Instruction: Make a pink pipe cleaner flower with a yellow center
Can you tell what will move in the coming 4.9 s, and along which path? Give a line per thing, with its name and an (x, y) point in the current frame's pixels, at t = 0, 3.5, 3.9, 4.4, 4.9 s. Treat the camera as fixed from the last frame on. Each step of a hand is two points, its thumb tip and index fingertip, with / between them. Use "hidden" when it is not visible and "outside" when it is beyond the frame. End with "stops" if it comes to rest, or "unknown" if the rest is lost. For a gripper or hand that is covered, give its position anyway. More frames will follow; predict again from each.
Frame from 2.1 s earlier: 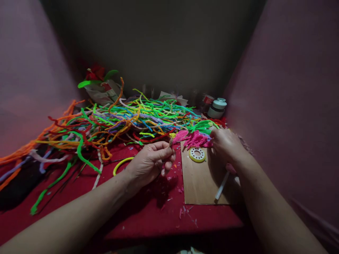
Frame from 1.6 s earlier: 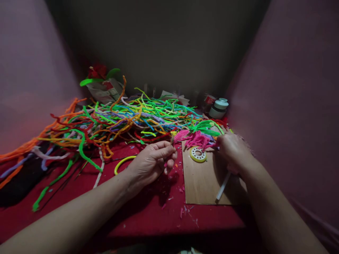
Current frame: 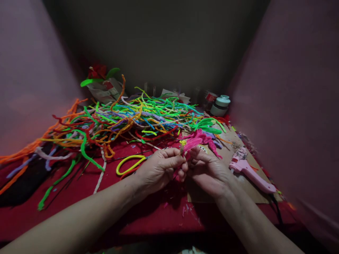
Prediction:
pink pipe cleaner flower with yellow center and stem: (183, 143) (167, 127) (171, 129) (173, 134) (177, 138)
pink hot glue gun: (245, 166) hidden (246, 159) (245, 166) (245, 166)
pink pipe cleaner petal: (193, 143) (179, 139) (183, 141) (188, 147) (194, 146)
left hand: (187, 158)/(187, 159) (170, 141)/(168, 145) (173, 144)/(172, 145) (178, 149)/(176, 152) (181, 153)/(181, 153)

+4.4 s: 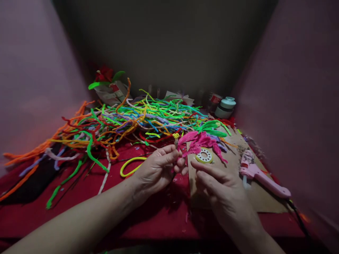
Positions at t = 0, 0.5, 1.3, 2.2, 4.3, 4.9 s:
pink pipe cleaner flower with yellow center and stem: (177, 137) (182, 141) (190, 147) (190, 153) (179, 136) (184, 144)
pink pipe cleaner petal: (193, 150) (199, 150) (204, 154) (203, 154) (188, 136) (194, 142)
pink pipe cleaner petal: hidden hidden hidden hidden (219, 148) (199, 151)
left hand: (182, 153)/(180, 156) (186, 157)/(185, 156) (189, 165)/(182, 164) (191, 173)/(184, 169) (183, 153)/(181, 155) (190, 161)/(192, 158)
right hand: (200, 173)/(195, 167) (189, 159)/(190, 161) (189, 161)/(191, 160) (191, 168)/(192, 163) (222, 153)/(223, 159) (193, 161)/(194, 158)

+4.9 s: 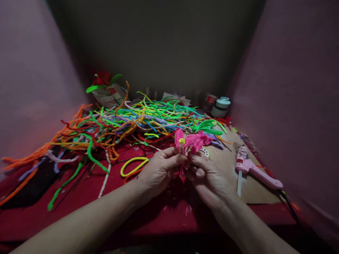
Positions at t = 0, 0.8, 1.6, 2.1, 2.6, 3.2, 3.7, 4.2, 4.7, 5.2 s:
pink pipe cleaner flower with yellow center and stem: (182, 141) (182, 142) (172, 132) (153, 117) (158, 123) (159, 123) (160, 123) (160, 123) (158, 122) (158, 121)
pink hot glue gun: (248, 166) (248, 166) (253, 163) (220, 129) (208, 145) (205, 146) (205, 146) (204, 145) (220, 144) (232, 144)
pink pipe cleaner petal: (191, 140) (192, 141) (182, 131) (161, 115) (166, 121) (167, 122) (167, 122) (167, 122) (165, 120) (165, 119)
pink pipe cleaner petal: (195, 147) (194, 158) (190, 147) (172, 129) (171, 134) (171, 135) (171, 134) (171, 135) (170, 133) (172, 132)
left hand: (187, 157)/(189, 154) (187, 157)/(187, 159) (179, 147)/(176, 149) (160, 132)/(158, 134) (163, 135)/(162, 136) (164, 135)/(163, 136) (164, 135)/(163, 136) (164, 136)/(163, 136) (162, 134)/(162, 136) (163, 133)/(162, 134)
right hand: (190, 157)/(191, 154) (195, 150)/(195, 150) (254, 175)/(252, 161) (212, 143)/(208, 140) (204, 157)/(201, 155) (201, 158)/(200, 157) (200, 157)/(201, 160) (200, 157)/(201, 160) unknown

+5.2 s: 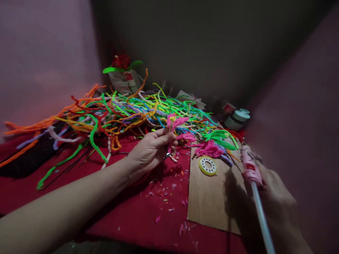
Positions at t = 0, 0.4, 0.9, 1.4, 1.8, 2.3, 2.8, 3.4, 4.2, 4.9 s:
pink pipe cleaner flower with yellow center and stem: (173, 121) (177, 124) (187, 136) (193, 141) (199, 146) (201, 151) (203, 156) (203, 155) (200, 158) (189, 135)
pink hot glue gun: (250, 167) (252, 183) (261, 192) stops
pink pipe cleaner petal: (182, 121) (187, 125) (199, 136) (202, 138) (202, 140) (200, 142) (206, 147) (206, 147) (202, 147) (193, 130)
pink pipe cleaner petal: (186, 137) (192, 142) (207, 155) (223, 161) (214, 161) (210, 164) (214, 169) (216, 166) (215, 162) (202, 135)
left hand: (175, 135)/(174, 136) (180, 140)/(178, 139) (191, 155)/(189, 155) (192, 157)/(192, 156) (194, 162)/(193, 162) (193, 166)/(191, 166) (194, 174)/(195, 168) (195, 176)/(192, 171) (195, 176)/(193, 171) (191, 156)/(188, 155)
right hand: (247, 177)/(250, 158) (261, 196)/(261, 179) (198, 165)/(196, 163) (202, 162)/(205, 163) (196, 163)/(195, 175) (194, 164)/(195, 167) (192, 167)/(194, 157) (191, 165)/(193, 153) (194, 169)/(199, 160) (210, 160)/(206, 158)

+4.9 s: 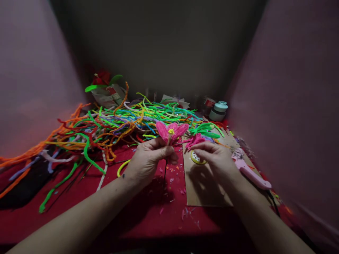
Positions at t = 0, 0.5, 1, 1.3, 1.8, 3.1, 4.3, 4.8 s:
pink pipe cleaner flower with yellow center and stem: (171, 132) (171, 131) (177, 141) (178, 142) (173, 138) (170, 133) (174, 135) (174, 135)
pink hot glue gun: (244, 167) (244, 167) (244, 167) (244, 167) hidden hidden (208, 172) (210, 173)
pink pipe cleaner petal: (182, 130) (181, 131) (188, 140) (188, 142) (183, 137) (182, 132) (185, 135) (185, 135)
pink pipe cleaner petal: hidden (203, 142) (199, 147) (195, 153) (191, 146) (184, 141) (189, 143) (189, 143)
left hand: (175, 149)/(174, 148) (172, 146)/(171, 148) (182, 158)/(184, 156) (184, 161)/(184, 160) (179, 155)/(176, 158) (172, 148)/(172, 149) (174, 151)/(174, 151) (175, 151)/(174, 151)
right hand: (195, 150)/(192, 149) (206, 140)/(201, 140) (205, 144)/(207, 138) (200, 152)/(202, 145) (228, 156)/(227, 144) unknown

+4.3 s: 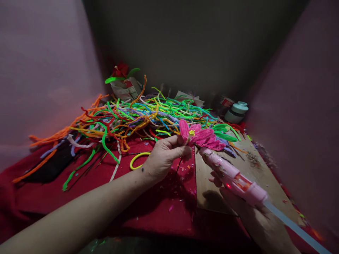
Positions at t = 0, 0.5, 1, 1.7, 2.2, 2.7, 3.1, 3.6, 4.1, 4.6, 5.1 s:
pink pipe cleaner flower with yellow center and stem: (191, 133) (191, 133) (191, 133) (190, 132) (191, 133) (196, 139) (202, 142) (204, 145) (206, 145) (205, 146) (204, 148)
pink hot glue gun: (234, 178) (234, 178) (234, 178) (263, 175) (266, 179) stops
pink pipe cleaner petal: (204, 133) (205, 134) (205, 133) (204, 131) (206, 133) (211, 139) (214, 141) (214, 142) (215, 142) hidden hidden
pink pipe cleaner petal: (208, 143) (208, 143) (208, 142) (208, 141) (207, 142) (214, 148) (219, 152) (218, 153) (220, 152) (218, 147) (218, 152)
left hand: (190, 149)/(190, 149) (191, 150)/(191, 149) (190, 149)/(191, 149) (191, 148)/(189, 150) (194, 151)/(191, 153) (198, 156)/(199, 157) (200, 158)/(201, 156) (200, 164)/(198, 160) (203, 166)/(201, 164) (201, 168)/(196, 163) (202, 171)/(195, 166)
right hand: (221, 187)/(215, 161) (223, 188)/(214, 172) (219, 181)/(212, 160) (263, 184)/(260, 175) (233, 173)/(227, 169) (201, 155)/(201, 156) (203, 159)/(203, 161) (201, 159)/(201, 164) (201, 159)/(201, 161) (199, 159)/(204, 157) (196, 159)/(200, 164)

